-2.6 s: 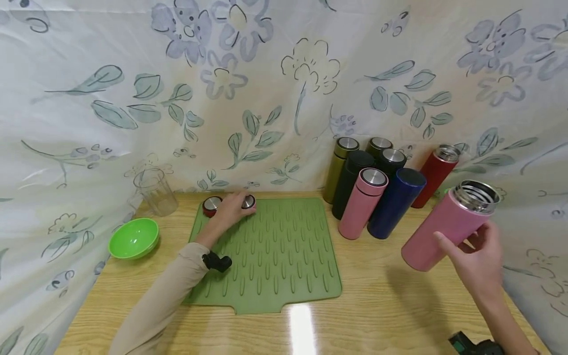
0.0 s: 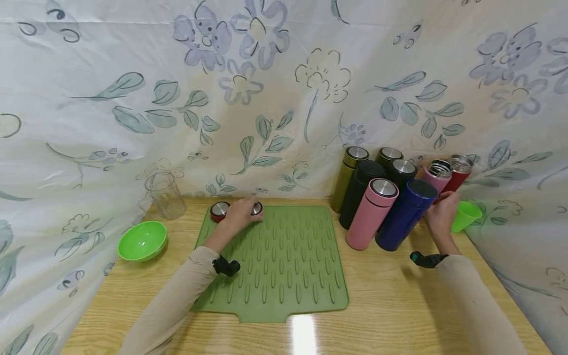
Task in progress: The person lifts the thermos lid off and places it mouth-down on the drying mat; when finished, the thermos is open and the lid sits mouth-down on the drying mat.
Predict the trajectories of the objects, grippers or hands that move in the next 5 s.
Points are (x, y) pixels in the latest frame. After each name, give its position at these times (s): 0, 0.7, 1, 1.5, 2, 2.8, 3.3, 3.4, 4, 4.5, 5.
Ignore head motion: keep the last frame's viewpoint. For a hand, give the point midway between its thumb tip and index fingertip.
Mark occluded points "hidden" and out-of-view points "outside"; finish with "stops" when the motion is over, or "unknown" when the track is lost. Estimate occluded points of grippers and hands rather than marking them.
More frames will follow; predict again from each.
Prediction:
blue thermos body: (403, 218) (403, 218) (403, 218) (402, 218) (442, 205) (350, 261) (347, 264) stops
blue lid with black top: (421, 191) (421, 191) (421, 191) (421, 192) (487, 176) (310, 260) (308, 266) (307, 266) (305, 264) (305, 268) (304, 269)
left hand: (262, 211) (263, 210) (263, 204) (256, 196) (275, 213) (308, 279) (311, 283) (310, 283) (310, 275) (311, 279) (311, 282)
right hand: (439, 198) (444, 203) (432, 209) (413, 215) (455, 202) (346, 265) (342, 268) stops

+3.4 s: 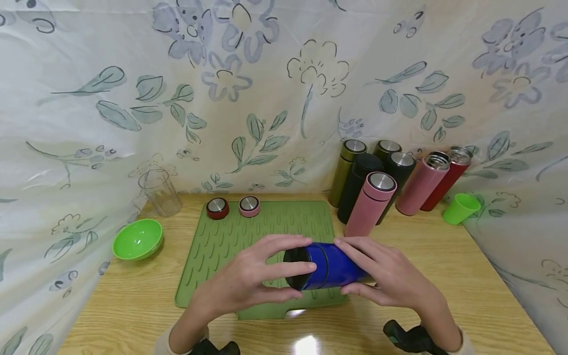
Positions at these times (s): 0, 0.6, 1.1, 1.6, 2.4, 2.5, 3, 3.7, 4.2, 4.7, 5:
left hand: (310, 286) (309, 278) (311, 283) (311, 285) (312, 288) (312, 287) (313, 283) (312, 277) (314, 267) stops

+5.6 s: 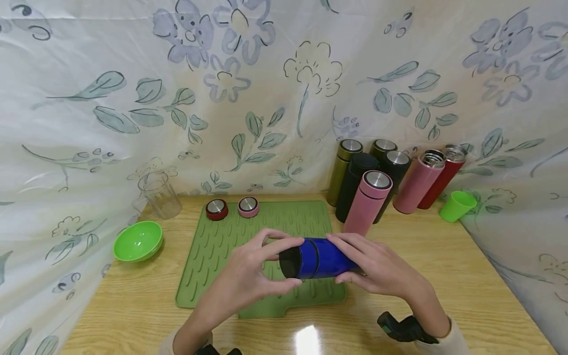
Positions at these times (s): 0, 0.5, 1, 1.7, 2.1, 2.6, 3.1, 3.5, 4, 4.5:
blue thermos body: (338, 257) (336, 257) (340, 253) (340, 252) (340, 253) (340, 251) (341, 239) (355, 233) (363, 233) (371, 232)
blue lid with black top: (299, 258) (297, 257) (301, 253) (302, 251) (302, 252) (298, 248) (281, 233) (272, 224) stops
left hand: (303, 265) (302, 256) (308, 256) (307, 258) (305, 259) (301, 253) (284, 238) (276, 228) (276, 232) (279, 232)
right hand: (333, 261) (332, 262) (336, 259) (337, 258) (338, 257) (339, 255) (345, 245) (360, 229) (370, 221) (378, 217)

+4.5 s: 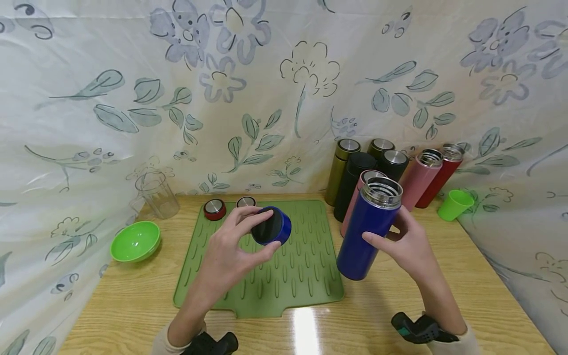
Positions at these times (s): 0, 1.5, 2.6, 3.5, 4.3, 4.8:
blue thermos body: (368, 230) (444, 208) (439, 193) stops
blue lid with black top: (271, 227) (283, 208) (283, 208) (282, 210) (276, 210) (276, 210)
pink thermos body: (350, 213) (350, 213) (350, 213) (350, 213) (354, 214) (338, 244)
pink lid with steel top: (371, 177) (371, 177) (371, 177) (371, 177) (372, 184) (324, 216)
left hand: (276, 231) (287, 209) (287, 212) (293, 215) unknown
right hand: (375, 215) (454, 202) (456, 189) (422, 192) (366, 208) (344, 238)

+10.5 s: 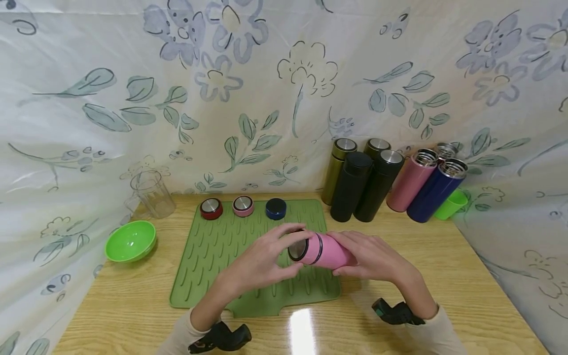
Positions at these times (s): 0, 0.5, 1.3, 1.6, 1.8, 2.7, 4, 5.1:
right hand: (333, 256) (333, 256) (332, 256) (332, 257) (332, 258) (332, 257) (332, 250) (338, 245)

